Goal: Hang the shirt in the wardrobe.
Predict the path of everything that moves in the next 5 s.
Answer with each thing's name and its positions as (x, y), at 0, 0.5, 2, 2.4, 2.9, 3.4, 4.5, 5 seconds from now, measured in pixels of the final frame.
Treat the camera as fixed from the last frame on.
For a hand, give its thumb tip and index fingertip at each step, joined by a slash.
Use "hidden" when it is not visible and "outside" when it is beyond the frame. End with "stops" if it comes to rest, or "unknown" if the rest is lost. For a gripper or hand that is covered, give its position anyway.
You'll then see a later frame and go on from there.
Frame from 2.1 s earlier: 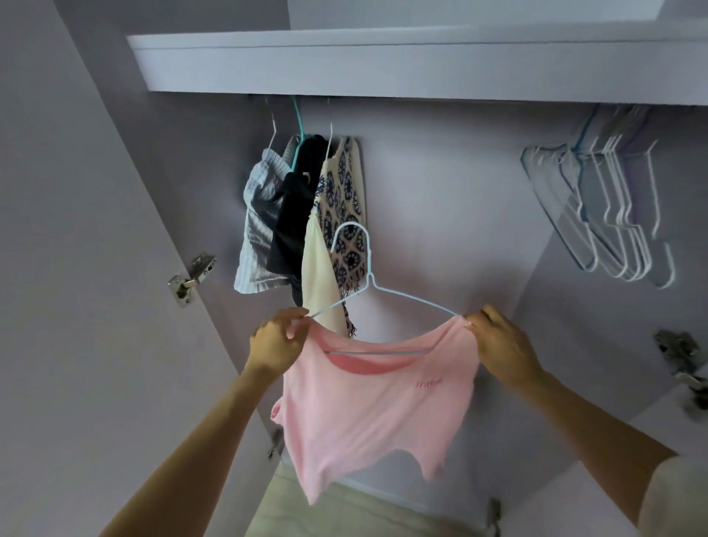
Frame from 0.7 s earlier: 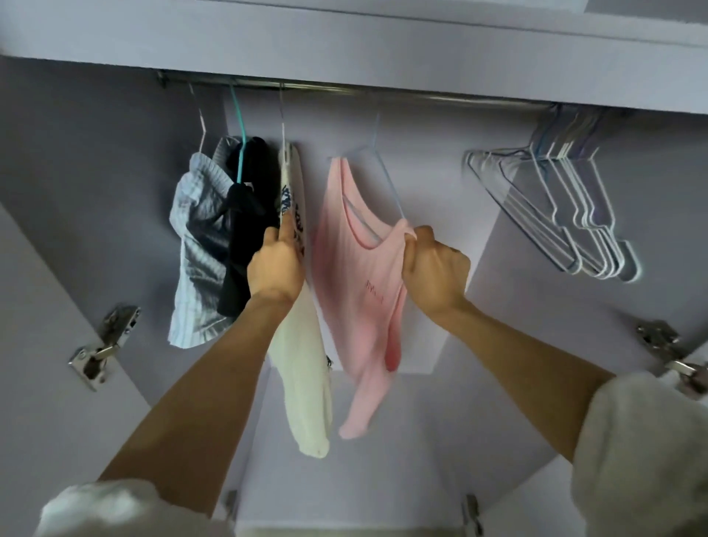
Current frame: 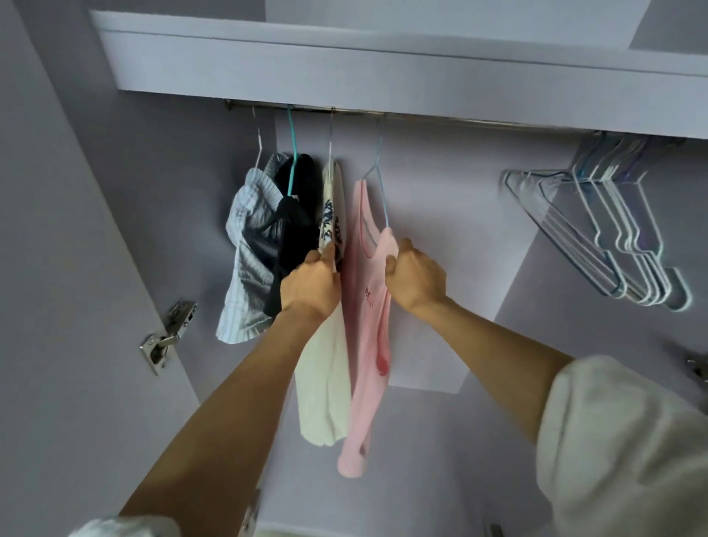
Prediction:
pink tank top: (367, 310) (513, 379) stops
pale blue wire hanger: (377, 169) (395, 177) stops
patterned top with cream sleeves: (329, 288) (389, 313) stops
left hand: (333, 270)/(330, 237) (301, 400)/(284, 367) unknown
right hand: (395, 255)/(401, 250) (364, 397)/(353, 386) unknown

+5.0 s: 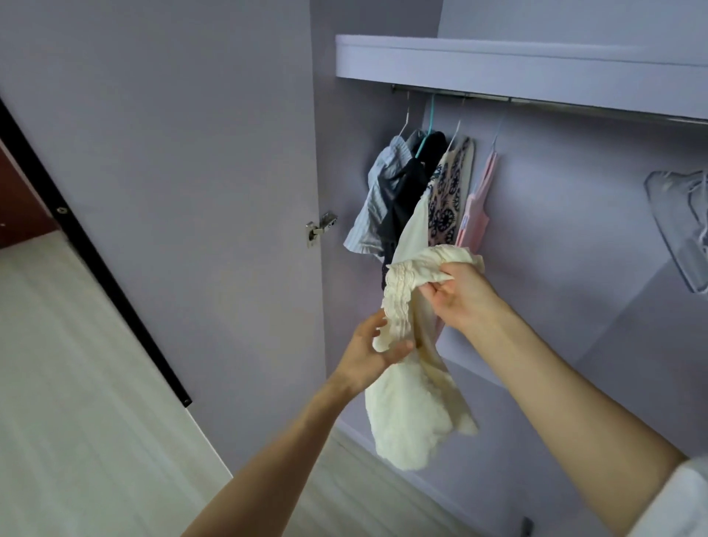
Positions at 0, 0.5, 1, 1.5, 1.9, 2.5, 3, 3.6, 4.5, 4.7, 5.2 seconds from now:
cream blouse with brown ornaments: (415, 354) (414, 357) (447, 410) (475, 389) (502, 362) (497, 406) (483, 382) (490, 356) (523, 307) (518, 312) (452, 347)
white hanger with metal hook: hidden hidden hidden hidden hidden hidden hidden hidden (705, 173) (655, 190) (576, 242)
left hand: (413, 342)/(397, 318) (443, 278)/(430, 292) (451, 304)/(435, 314) (443, 360)/(444, 306) (455, 359)/(452, 343) (435, 322)/(412, 331) (391, 306)/(386, 305) (504, 251)/(498, 255) (543, 199)/(547, 205) (525, 200)/(527, 199) (459, 245)/(463, 250)
right hand: (431, 270)/(429, 254) (521, 296)/(517, 276) (465, 352)/(479, 354) (537, 298)/(510, 293) (609, 287)/(581, 271) (635, 357)/(638, 339) (653, 330)/(635, 306) (624, 307)/(614, 305) outside (696, 226)/(687, 226) (568, 343)/(575, 331)

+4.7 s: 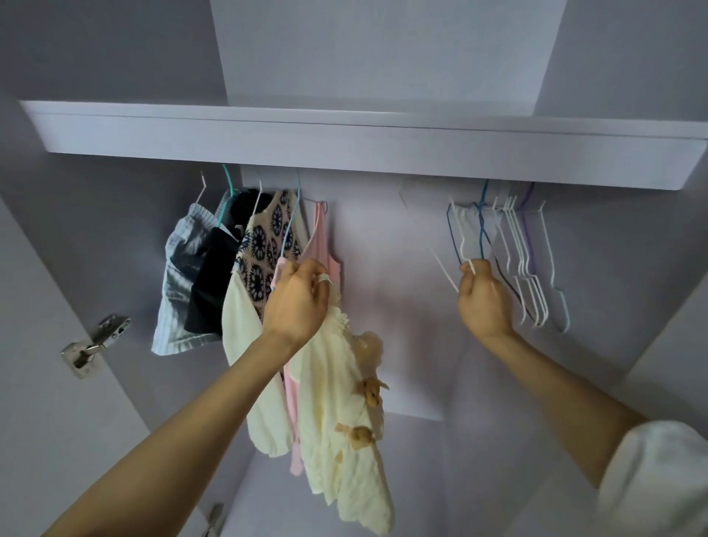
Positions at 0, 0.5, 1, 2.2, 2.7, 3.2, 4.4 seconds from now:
cream blouse with brown ornaments: (341, 412) (268, 497) outside outside outside outside outside
white hanger with metal hook: (437, 238) (383, 307) (375, 441) (334, 390) (313, 388) (297, 399) (264, 395)
left hand: (318, 276)/(323, 272) (255, 349)/(262, 353) (192, 404)/(190, 412) (36, 446)/(19, 439) (60, 498)/(78, 477) (51, 530)/(74, 511) (137, 468)/(136, 484)
right hand: (474, 269)/(470, 267) (403, 424)/(406, 409) (355, 430)/(355, 434) (341, 364)/(332, 394) (306, 366)/(318, 380) (285, 376)/(295, 395) (244, 372)/(259, 400)

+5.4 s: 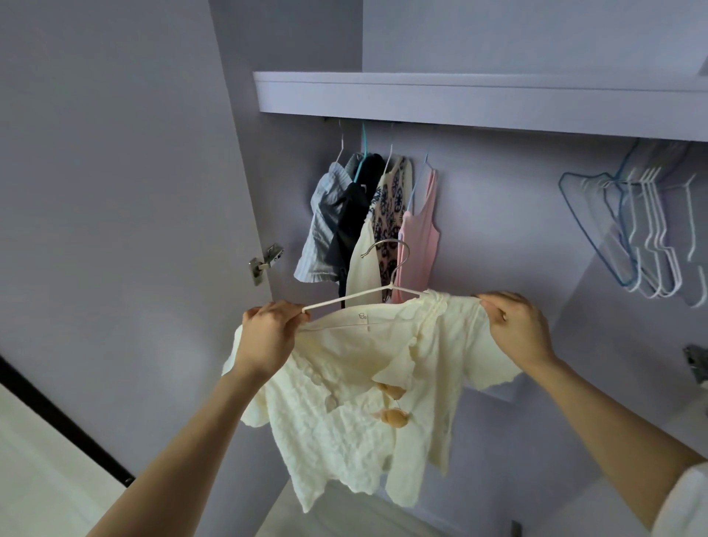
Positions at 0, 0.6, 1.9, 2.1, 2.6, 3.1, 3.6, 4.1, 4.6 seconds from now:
pink tank top: (417, 244) (417, 244) (409, 256) (410, 263) (398, 252) (387, 249) (393, 253) hidden hidden
pale blue wire hanger: (426, 165) (426, 165) (426, 165) (425, 168) (403, 164) (396, 161) (402, 167) hidden hidden
patterned top with cream sleeves: (376, 233) (376, 233) (376, 233) (376, 233) (382, 236) (370, 230) (369, 271) hidden hidden
cream blouse with brown ornaments: (371, 387) (372, 388) (464, 320) (450, 283) (435, 253) (405, 259) (417, 255) (417, 255) hidden
white hanger with metal hook: (391, 288) (396, 286) (482, 199) (464, 181) (439, 162) (417, 162) (432, 168) hidden hidden
left hand: (297, 315)/(304, 320) (306, 308)/(312, 315) (411, 247)/(404, 228) (420, 235)/(400, 220) (380, 217)/(377, 210) (397, 243)/(385, 219) (315, 338)/(306, 315) outside unknown
right hand: (489, 304)/(479, 295) (494, 313)/(483, 298) (506, 265)/(512, 265) (483, 245)/(492, 241) (458, 208)/(463, 204) (423, 233)/(432, 208) (373, 344)/(363, 343) outside unknown

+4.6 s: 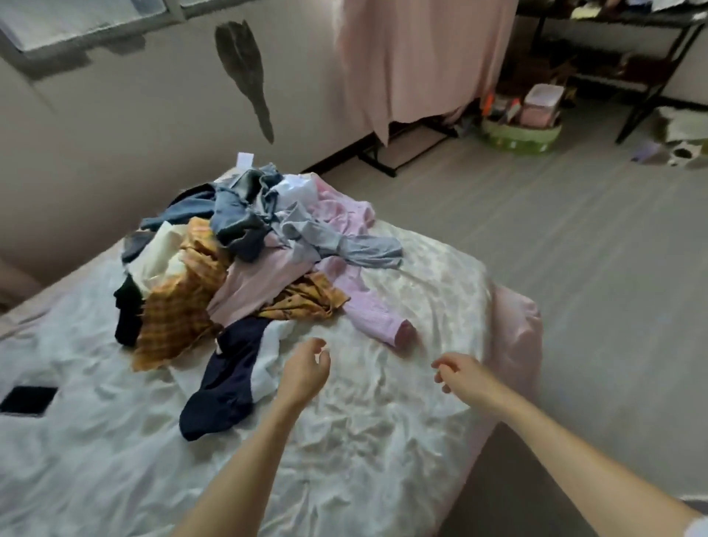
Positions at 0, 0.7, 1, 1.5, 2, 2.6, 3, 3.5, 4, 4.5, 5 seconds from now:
pink T-shirt with red print: (260, 279) (253, 268) (247, 252) (274, 266) (441, 355) (436, 359) (422, 344) (430, 300) (592, 332) outside hidden
left hand: (324, 349)/(322, 340) (248, 289)/(240, 285) (278, 271)/(282, 271) (308, 269)/(314, 278) (420, 361)/(413, 333) (393, 338)/(388, 312) (379, 322)/(377, 323) (450, 261)/(458, 271) (671, 267)/(636, 270) unknown
right hand: (441, 365)/(428, 366) (326, 284)/(317, 286) (314, 280)/(305, 257) (347, 288)/(340, 292) (574, 372)/(558, 374) (541, 392)/(523, 376) (475, 370)/(470, 354) (468, 308)/(459, 303) outside unknown

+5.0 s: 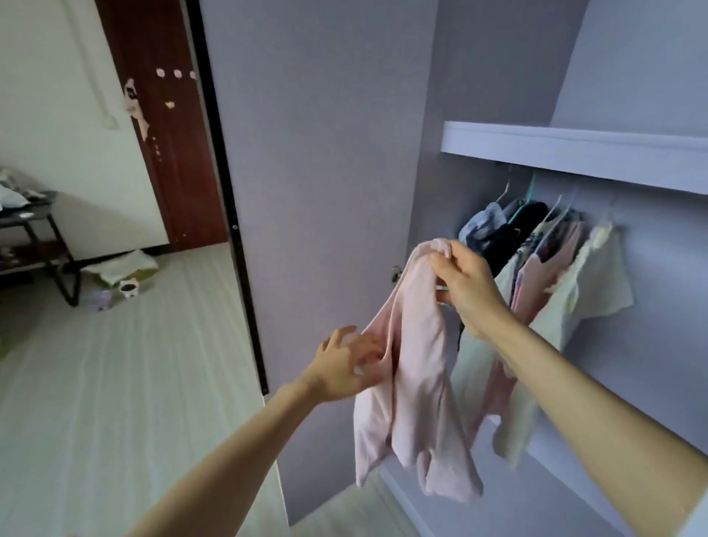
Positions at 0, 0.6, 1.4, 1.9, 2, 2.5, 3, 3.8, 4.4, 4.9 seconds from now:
pink T-shirt with red print: (412, 376) (489, 392) (589, 368) (627, 375) (622, 381) (561, 404) (516, 409) (521, 390) stops
bright blue hanger: hidden outside outside outside outside outside outside (640, 325) (609, 300) (602, 303)
left hand: (392, 375)/(383, 354) (462, 286)/(468, 286) (639, 273)/(630, 290) (658, 284)/(632, 299) (654, 291)/(630, 302) (582, 327)/(601, 338) (549, 340)/(548, 354) (493, 295)/(484, 295) (517, 309)/(521, 307) (487, 300)/(495, 287)
right hand: (431, 256)/(423, 257) (647, 331)/(589, 318) outside outside outside outside outside (639, 316)/(655, 341) (591, 285)/(611, 317) (580, 294)/(604, 317)

